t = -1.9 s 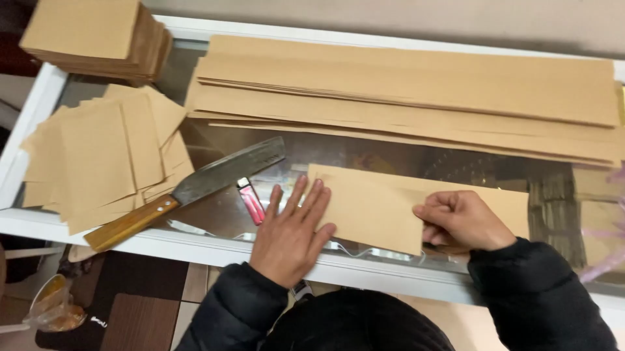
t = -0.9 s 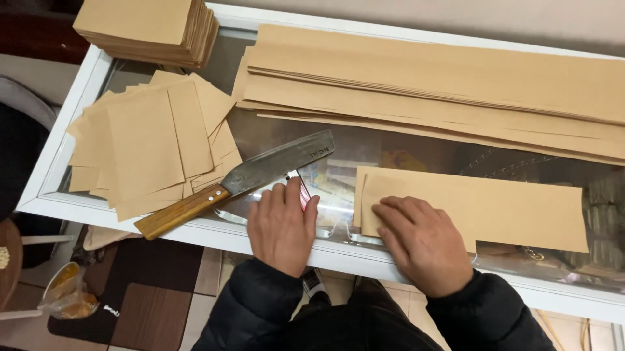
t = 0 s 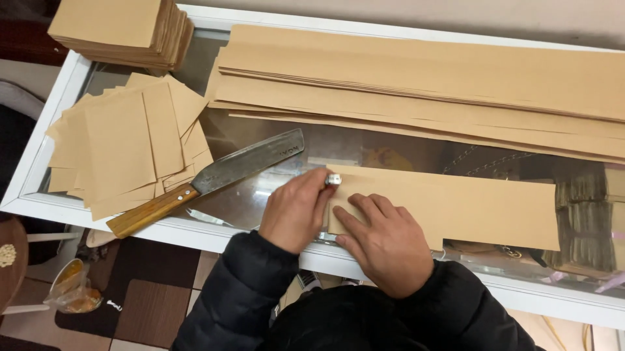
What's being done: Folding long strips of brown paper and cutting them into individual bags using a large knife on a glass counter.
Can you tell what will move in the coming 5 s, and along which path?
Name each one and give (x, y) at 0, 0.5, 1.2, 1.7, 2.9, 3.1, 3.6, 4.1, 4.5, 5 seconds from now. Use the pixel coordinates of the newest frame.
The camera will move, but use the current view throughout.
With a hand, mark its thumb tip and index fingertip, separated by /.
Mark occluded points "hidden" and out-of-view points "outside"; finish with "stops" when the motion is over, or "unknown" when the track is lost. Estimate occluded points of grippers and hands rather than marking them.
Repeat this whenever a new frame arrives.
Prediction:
red lighter: (331, 182) (334, 166) (324, 229) (281, 204) (258, 203) stops
large knife with wooden handle: (210, 179) (210, 179) (210, 179) (210, 179) (210, 179) (210, 179) (210, 179) (210, 180) (218, 176) (227, 215)
brown paper sheet: (386, 209) (387, 208) (382, 209) (386, 205) (362, 215) (308, 215) (264, 250) (327, 243) (362, 244) (391, 231)
left hand: (330, 187)/(326, 191) (335, 173)/(326, 174) (320, 236)/(327, 222) (285, 215)/(267, 176) (311, 210)/(297, 181) (255, 208)/(252, 195) (216, 226)/(226, 214) (198, 208)/(184, 179) (201, 200)/(190, 173) (204, 248)/(189, 219)
right hand: (336, 237)/(338, 210) (341, 229)/(344, 201) (350, 227)/(346, 209) (376, 233)/(378, 190) (316, 272)/(305, 241) (281, 301)/(289, 276) (271, 265)/(275, 261) (324, 254)/(323, 250) (366, 247)/(356, 246) (393, 240)/(386, 237)

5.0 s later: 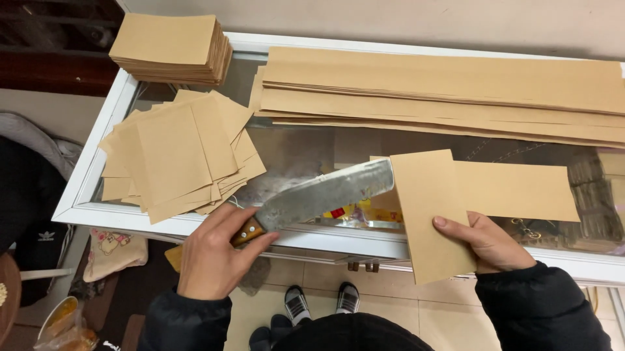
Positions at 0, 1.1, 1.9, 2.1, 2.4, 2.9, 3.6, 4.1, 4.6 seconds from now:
large knife with wooden handle: (285, 210) (329, 207) (300, 217) (294, 219) (321, 215) (284, 219) (286, 220) (322, 216) (315, 218)
brown paper sheet: (433, 215) (388, 226) (412, 225) (414, 225) (389, 232) (413, 227) (410, 235) (393, 246) (403, 247)
left hand: (275, 235)/(258, 210) (327, 227)/(306, 202) (297, 240)/(276, 211) (294, 240)/(274, 212) (322, 235)/(302, 204) (284, 241)/(264, 210) (284, 240)/(265, 209) (316, 240)/(300, 207) (312, 241)/(295, 210)
right hand: (438, 221)/(427, 223) (389, 239)/(381, 235) (420, 236)/(411, 239) (420, 235)/(410, 237) (395, 240)/(385, 241) (419, 235)/(408, 235) (417, 240)/(410, 247) (402, 251)/(395, 254) (412, 254)/(403, 255)

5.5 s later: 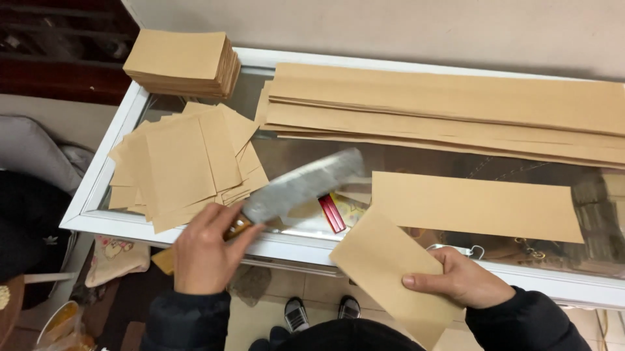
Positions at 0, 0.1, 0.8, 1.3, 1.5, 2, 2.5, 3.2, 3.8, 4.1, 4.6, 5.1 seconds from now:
large knife with wooden handle: (264, 205) (259, 200) (276, 196) stops
brown paper sheet: (395, 273) (397, 257) (362, 218) (254, 194) (213, 175) stops
brown paper sheet: (475, 207) (475, 207) (475, 207) (475, 207) (475, 207) (475, 207) (460, 208) (446, 213) (422, 194) (426, 199) (421, 213) (425, 215)
left hand: (262, 231)/(242, 201) (261, 220)/(241, 197) (273, 213)/(255, 194) (220, 211)/(196, 173) (173, 190)/(128, 161) (225, 211)/(210, 195) (392, 223)/(370, 199) (380, 200)/(349, 194) (361, 169)/(357, 169) (467, 213)/(481, 192) (489, 239)/(478, 213) (416, 218)/(413, 186)
right hand: (405, 282)/(394, 281) (406, 263)/(398, 267) (365, 228)/(356, 221) (316, 235)/(304, 229) (340, 234)/(326, 228) (398, 221)/(385, 213) (486, 230)/(484, 204) (519, 234)/(538, 189) (525, 211)/(525, 227) (480, 212)/(480, 227) (470, 212)/(472, 221) (473, 213)/(480, 225)

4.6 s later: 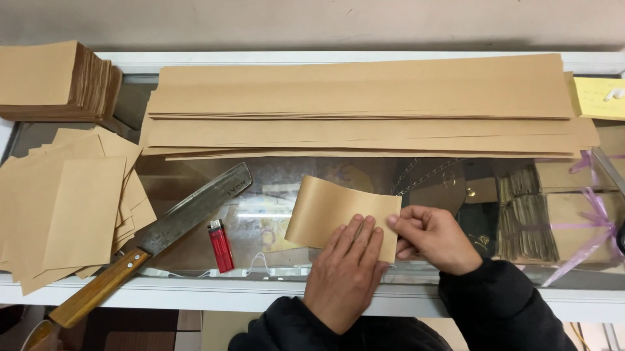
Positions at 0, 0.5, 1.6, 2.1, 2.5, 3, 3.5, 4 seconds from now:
red lighter: (220, 246) (220, 246) (220, 246) (220, 246) (220, 246) (220, 241) (265, 218) (283, 184)
left hand: (390, 261)/(381, 229) (313, 242)/(306, 207) (308, 240)/(309, 208) (312, 243)/(307, 203) (311, 243)/(304, 204) (232, 244)/(214, 219) (275, 228)/(269, 215) (283, 191)/(278, 194)
right hand: (388, 219)/(392, 228) (392, 219)/(400, 231) (393, 220)/(403, 232) (396, 220)/(403, 231) (314, 248)/(312, 217) (294, 261)/(297, 226) stops

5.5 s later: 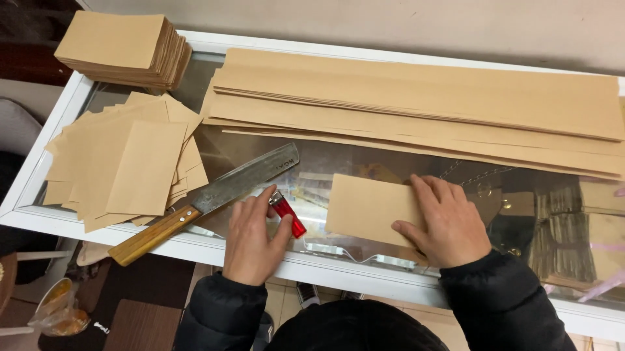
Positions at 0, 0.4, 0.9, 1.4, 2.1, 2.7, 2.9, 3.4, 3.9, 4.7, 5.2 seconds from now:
red lighter: (287, 214) (288, 212) (275, 219) stops
large knife with wooden handle: (207, 199) (207, 199) (207, 199) (207, 199) (206, 195) (223, 217) (224, 218) (219, 217) (264, 213) (235, 216) (263, 219)
brown paper sheet: (381, 212) (385, 214) (372, 231) (314, 260) (360, 241) (388, 228) (384, 228) (382, 226) (344, 230) (354, 231) (328, 239)
left hand: (288, 221)/(274, 190) (298, 217)/(284, 190) (324, 220)/(325, 223) (260, 234)/(263, 239) (195, 219)/(182, 187) (211, 241)/(198, 214) (213, 241)/(198, 214) (210, 240)/(194, 213) (257, 238)/(240, 209) (226, 241)/(212, 208) (257, 238)/(241, 215)
right hand: (395, 225)/(413, 180) (415, 215)/(424, 215) (414, 238)/(413, 241) (325, 269)/(323, 268) (359, 249)/(353, 248) (391, 233)/(382, 236) (388, 234)/(379, 236) (385, 231)/(379, 234) (342, 239)/(342, 244) (353, 239)/(351, 244) (328, 247)/(327, 250)

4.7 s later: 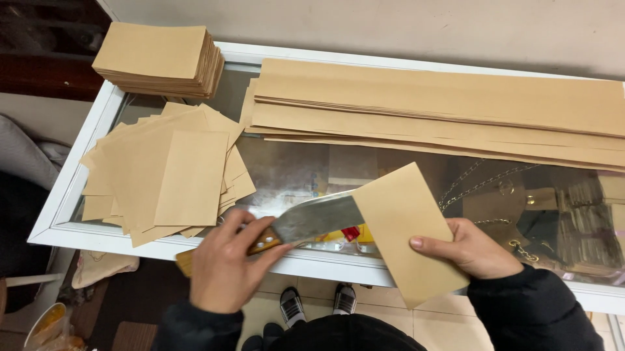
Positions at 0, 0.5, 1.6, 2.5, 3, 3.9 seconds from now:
large knife with wooden handle: (295, 225) (327, 226) (318, 231) (313, 233) (297, 238) (258, 207)
brown paper sheet: (410, 234) (387, 244) (387, 251) (384, 261) (401, 260) (406, 247)
left hand: (291, 250)/(271, 218) (325, 246)/(305, 223) (318, 252)/(296, 225) (311, 257)/(292, 225) (291, 266)/(270, 230) (258, 236)/(233, 208)
right hand: (413, 242)/(406, 247) (391, 250)/(384, 254) (392, 260)/(384, 261) (392, 269)/(378, 263) (408, 269)/(396, 268) (410, 257)/(402, 260)

